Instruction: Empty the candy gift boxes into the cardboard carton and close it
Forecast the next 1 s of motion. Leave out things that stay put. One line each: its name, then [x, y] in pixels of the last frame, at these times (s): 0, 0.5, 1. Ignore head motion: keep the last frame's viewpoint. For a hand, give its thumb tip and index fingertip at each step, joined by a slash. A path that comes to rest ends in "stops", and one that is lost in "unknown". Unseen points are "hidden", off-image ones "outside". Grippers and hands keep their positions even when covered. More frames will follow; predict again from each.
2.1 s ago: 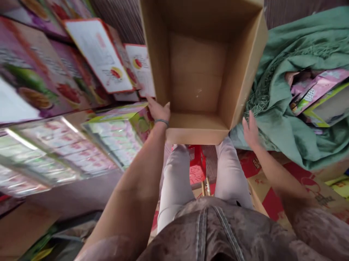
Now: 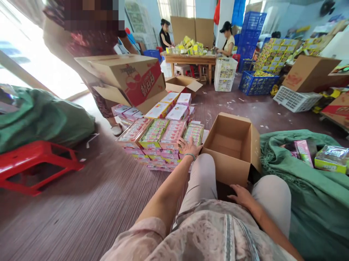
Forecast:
green and pink candy box: [193, 136] [212, 135] [232, 135]
right hand: [229, 196]/[228, 188] [224, 175]/[222, 173] [238, 129]/[233, 128]

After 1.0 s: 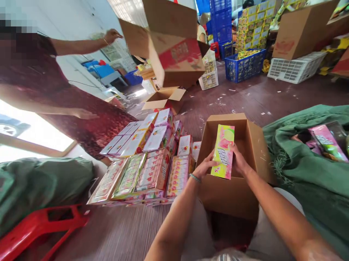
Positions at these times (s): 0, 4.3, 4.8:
green and pink candy box: [224, 151] [222, 139] [221, 140]
right hand: [227, 144]/[223, 140] [230, 140]/[235, 129] [234, 135]/[235, 127]

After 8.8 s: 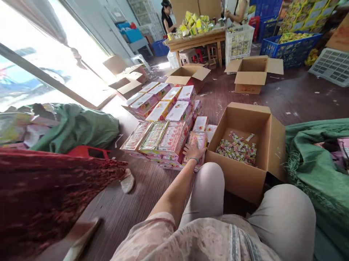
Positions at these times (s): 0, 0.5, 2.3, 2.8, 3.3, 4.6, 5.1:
pink and yellow candy box: [196, 144] [209, 133] [231, 135] [228, 137] [230, 129] [240, 128] [231, 128]
left hand: [206, 148]/[195, 141] [215, 131]/[211, 127] unknown

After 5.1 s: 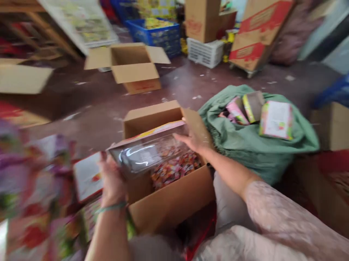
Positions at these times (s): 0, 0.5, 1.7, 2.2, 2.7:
open brown cardboard carton: [166, 168] [166, 168] [166, 168] [166, 168] [169, 150]
pink and yellow candy box: [148, 151] [254, 108] [242, 132] stops
right hand: [173, 137]/[174, 122] [252, 126]/[255, 109] unknown

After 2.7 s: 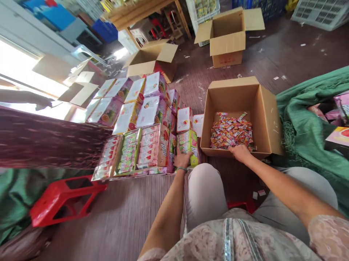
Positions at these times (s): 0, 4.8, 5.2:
open brown cardboard carton: [236, 122] [236, 140] [236, 140]
green and pink candy box: hidden [260, 94] outside
right hand: [235, 151]/[231, 150] [252, 116]/[281, 89] outside

